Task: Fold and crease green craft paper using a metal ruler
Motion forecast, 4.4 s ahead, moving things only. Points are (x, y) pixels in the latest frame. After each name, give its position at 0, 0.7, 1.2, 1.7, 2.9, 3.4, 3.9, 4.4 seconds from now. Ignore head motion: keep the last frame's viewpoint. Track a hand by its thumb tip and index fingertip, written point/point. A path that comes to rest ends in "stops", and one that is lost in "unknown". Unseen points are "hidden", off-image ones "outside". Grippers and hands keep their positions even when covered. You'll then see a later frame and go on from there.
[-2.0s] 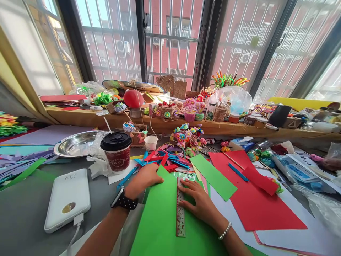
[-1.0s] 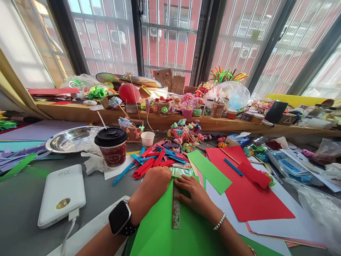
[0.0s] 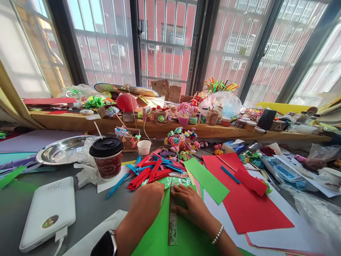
metal ruler: (173, 216) (173, 217) (173, 219) (171, 216) (167, 232) (167, 233) (167, 224) (167, 222)
light green paper sheet: (161, 217) (160, 226) (161, 222) (153, 213) (150, 214) (154, 218) (156, 216) (154, 212)
left hand: (160, 190)/(160, 198) (161, 196)/(164, 204) (166, 199)/(164, 199) (144, 201)/(141, 213) (147, 198)/(140, 204) (146, 201)/(145, 207) (148, 200)/(150, 205) (151, 196)/(152, 201)
right hand: (171, 211)/(170, 193) (173, 211)/(171, 194) (173, 211)/(171, 200) (171, 214)/(171, 191) (165, 237)/(167, 205) (164, 239)/(166, 205) (166, 229)/(167, 197) (165, 225)/(167, 195)

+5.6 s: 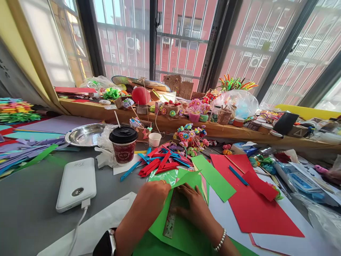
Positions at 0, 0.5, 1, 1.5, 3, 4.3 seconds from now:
light green paper sheet: (173, 188) (178, 184) (176, 186) (182, 186) (163, 186) (165, 198)
left hand: (164, 188)/(165, 197) (161, 189)/(163, 199) (156, 190)/(161, 197) (154, 194)/(161, 203) (152, 191)/(150, 178) (159, 189)/(161, 195)

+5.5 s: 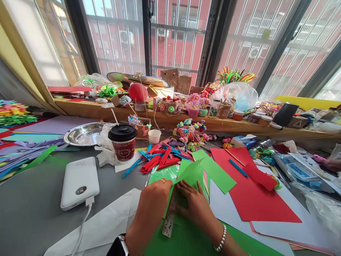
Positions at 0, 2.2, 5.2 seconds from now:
metal ruler: (172, 210) (172, 214) (171, 202)
light green paper sheet: (184, 176) (184, 199) (168, 213)
left hand: (162, 187)/(168, 192) (156, 207)/(165, 204) (145, 220)/(150, 216)
right hand: (175, 206)/(175, 184) (174, 210)/(177, 189) (174, 198)/(175, 184)

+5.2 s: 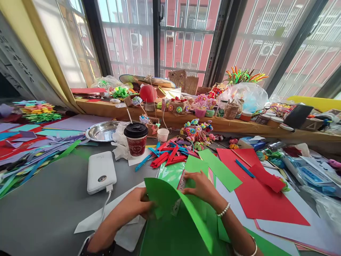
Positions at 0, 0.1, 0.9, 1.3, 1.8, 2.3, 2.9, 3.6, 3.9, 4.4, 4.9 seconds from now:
metal ruler: (178, 195) (181, 187) (177, 195) (177, 195) (177, 195) (177, 195) (177, 195) (177, 195) (177, 195) (177, 195) (176, 189)
light green paper sheet: (177, 203) (177, 204) (199, 173) (191, 162) (195, 165) (196, 165) (190, 160) (192, 167) (195, 169) (196, 168) (201, 165)
left hand: (157, 207)/(161, 204) (159, 203)/(161, 200) (179, 159)/(172, 163) (175, 147)/(178, 149) (185, 161)/(182, 162) (186, 169)/(183, 170) (181, 154)/(183, 158) (184, 161)/(183, 155) (187, 162)/(186, 161) (188, 160)/(187, 164) (186, 187)/(181, 171)
right hand: (182, 192)/(182, 180) (186, 183)/(184, 177) (218, 157)/(201, 171) (197, 159)/(193, 159) (197, 161)/(195, 159) (202, 158)/(200, 156) (205, 165)/(196, 153) (201, 157)/(197, 153) (197, 162)/(196, 161) (198, 161)/(199, 160) (203, 158)/(201, 161)

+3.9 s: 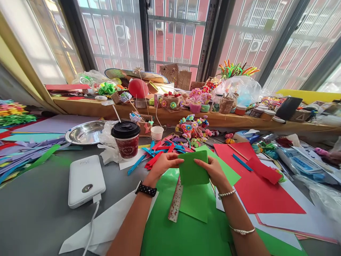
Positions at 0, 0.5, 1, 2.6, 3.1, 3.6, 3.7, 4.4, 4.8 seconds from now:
light green paper sheet: (194, 168) (195, 168) (199, 163) hidden (211, 162) (199, 168) (197, 167) (193, 163) (195, 160)
light green paper piece: (195, 195) (195, 195) (195, 195) (195, 187) (194, 168) (195, 181) (190, 179) (197, 169) (198, 164)
left hand: (185, 161)/(184, 160) (186, 160)/(184, 163) (185, 188)/(178, 171) (186, 172)/(182, 163) (185, 158)/(182, 164) (188, 160)/(184, 163) (185, 158)/(182, 162) (190, 160)/(188, 159) (185, 156)/(184, 167)
right hand: (196, 161)/(194, 159) (196, 160)/(197, 158) (201, 156)/(199, 158) unknown

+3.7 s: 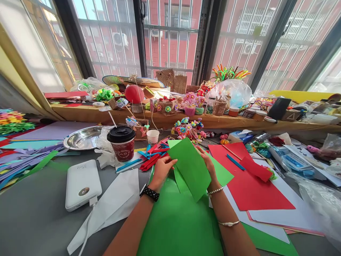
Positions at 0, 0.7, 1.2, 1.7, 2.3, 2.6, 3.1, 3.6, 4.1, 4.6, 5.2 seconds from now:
light green paper sheet: (190, 168) (187, 165) (188, 161) (185, 170) (183, 163) (185, 162) (183, 164) (180, 164) (181, 165) (260, 124) (214, 138)
light green paper piece: (181, 179) (188, 169) (188, 165) (185, 174) (183, 165) (185, 162) (183, 164) (180, 164) (181, 165) (260, 124) (214, 138)
light green paper strip: (218, 170) (218, 170) (218, 170) (218, 170) (218, 170) (218, 170) (218, 170) (218, 170) (218, 170) (218, 170) (205, 162)
right hand: (200, 153)/(196, 146) (193, 156)/(191, 155) (194, 158)/(191, 155) (196, 160)/(190, 154) (191, 162)/(188, 157) (198, 160)/(193, 159) (190, 163)/(188, 157) (192, 165)/(187, 161) (186, 163)/(185, 165) (256, 139)/(264, 128) (209, 171)/(208, 163)

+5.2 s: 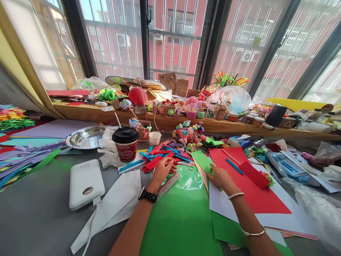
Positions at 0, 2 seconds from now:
right hand: (209, 173)/(208, 166) (196, 176)/(192, 177)

